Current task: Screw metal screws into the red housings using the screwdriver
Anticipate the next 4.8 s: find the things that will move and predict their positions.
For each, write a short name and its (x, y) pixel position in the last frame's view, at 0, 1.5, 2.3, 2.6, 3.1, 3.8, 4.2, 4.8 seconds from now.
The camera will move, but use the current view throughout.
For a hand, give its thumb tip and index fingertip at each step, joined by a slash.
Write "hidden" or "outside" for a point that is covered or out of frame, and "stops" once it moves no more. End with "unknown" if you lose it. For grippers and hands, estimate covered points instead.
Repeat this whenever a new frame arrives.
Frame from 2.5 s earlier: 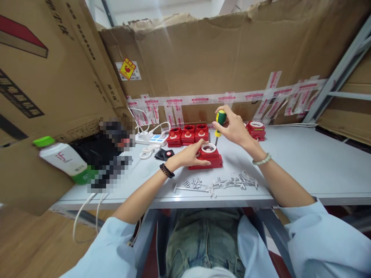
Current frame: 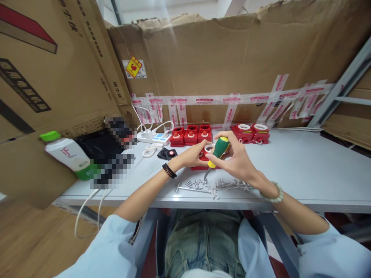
green and yellow screwdriver: (216, 155) (247, 134) (247, 135) (248, 135) (249, 138) (249, 137) (244, 137) (227, 133)
metal screw: (205, 181) (223, 154) (224, 155) (223, 156) stops
right hand: (207, 156)/(213, 140) (239, 130)/(255, 118) (240, 130)/(256, 120) (240, 131)/(257, 122) (243, 131)/(261, 123) (243, 131)/(260, 123) (235, 133)/(248, 120) (221, 132)/(220, 116)

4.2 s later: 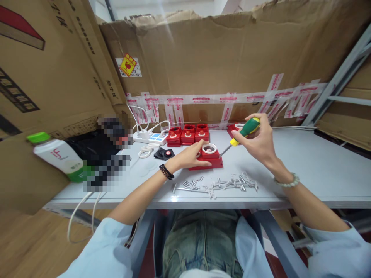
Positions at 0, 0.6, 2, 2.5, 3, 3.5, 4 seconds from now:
green and yellow screwdriver: (240, 137) (224, 132) (226, 133) stops
right hand: (232, 133)/(245, 120) (217, 132)/(217, 116) (219, 129)/(221, 114) (219, 126)/(223, 113) (219, 127)/(223, 113) (226, 126)/(224, 110) (224, 126)/(223, 111)

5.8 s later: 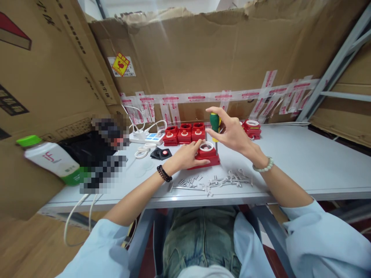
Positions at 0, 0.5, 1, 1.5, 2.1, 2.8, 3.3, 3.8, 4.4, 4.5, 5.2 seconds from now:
green and yellow screwdriver: (215, 130) (220, 129) (222, 129) (222, 131) (228, 131) (220, 131) (224, 131) (223, 130) (227, 131) (226, 131) (219, 133)
right hand: (209, 130)/(206, 112) (213, 128)/(214, 111) (217, 127)/(218, 111) (216, 128)/(218, 113) (223, 126)/(226, 114) (216, 132)/(212, 114) (218, 130)/(218, 113) (216, 125)/(220, 116) (224, 124)/(227, 114) (222, 124)/(224, 114) (211, 128)/(211, 117)

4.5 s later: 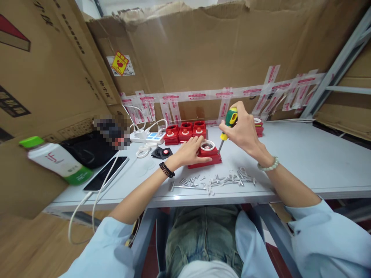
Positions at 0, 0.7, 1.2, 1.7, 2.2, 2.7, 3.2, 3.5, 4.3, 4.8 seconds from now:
green and yellow screwdriver: (227, 129) (220, 131) (216, 131) (220, 130) (221, 131) (223, 131) (221, 131) (222, 130) (221, 130) (225, 127)
right hand: (223, 122)/(225, 111) (212, 126)/(211, 114) (209, 127)/(211, 115) (215, 124)/(213, 112) (216, 125)/(212, 111) (216, 122)/(218, 113) (213, 123)/(217, 116) (214, 127)/(217, 117) (213, 129)/(216, 116) (221, 118)/(224, 106)

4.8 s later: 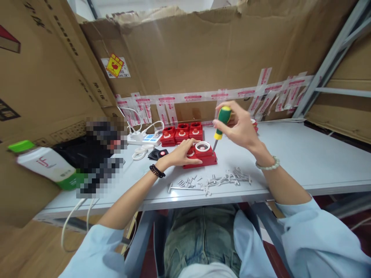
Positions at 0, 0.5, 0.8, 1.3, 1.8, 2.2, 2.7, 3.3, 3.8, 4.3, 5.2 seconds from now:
green and yellow screwdriver: (220, 127) (216, 124) (216, 124) (216, 124) (213, 124) (215, 124) (215, 124) (205, 149) (205, 150) (209, 135) (205, 132)
metal screw: hidden hidden hidden hidden hidden hidden hidden hidden (200, 178) (195, 161) (190, 155)
left hand: (203, 162)/(202, 145) (202, 162)/(202, 145) (202, 162)/(202, 145) (202, 162)/(202, 144) (202, 162)/(202, 144) (202, 162)/(202, 145) (203, 162)/(201, 144) (202, 160)/(200, 147) (202, 160)/(200, 147) (193, 164)/(191, 148) (196, 164)/(195, 153)
right hand: (216, 119)/(219, 108) (212, 117)/(215, 110) (211, 118)/(215, 110) (211, 118)/(215, 109) (206, 117)/(208, 109) (213, 118)/(212, 109) (207, 115)/(216, 110) (198, 143)/(202, 138) (199, 142)/(203, 137) (206, 121)/(212, 119) (203, 118)/(209, 118)

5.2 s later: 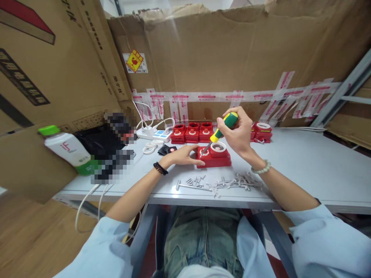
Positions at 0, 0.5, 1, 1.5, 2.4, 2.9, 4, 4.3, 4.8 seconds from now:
green and yellow screwdriver: (220, 133) (216, 135) (200, 134) (203, 133) (204, 134) (204, 134) (205, 135) (210, 135) (207, 149)
metal screw: (202, 155) (201, 156) (201, 158) (201, 157) (201, 157) (201, 158) (204, 159) (208, 160) hidden
left hand: (205, 165)/(204, 153) (205, 165)/(204, 154) (205, 165)/(202, 155) (207, 149)/(201, 150) (208, 152)/(204, 152) (208, 151)/(203, 150) (207, 166)/(206, 146) (212, 165)/(207, 148) (211, 162)/(208, 148)
right hand: (219, 119)/(225, 119) (212, 123)/(219, 122) (196, 129)/(191, 119) (200, 130)/(196, 113) (200, 134)/(196, 115) (199, 136)/(200, 117) (198, 137)/(198, 121) (202, 131)/(205, 119) (202, 145)/(204, 133)

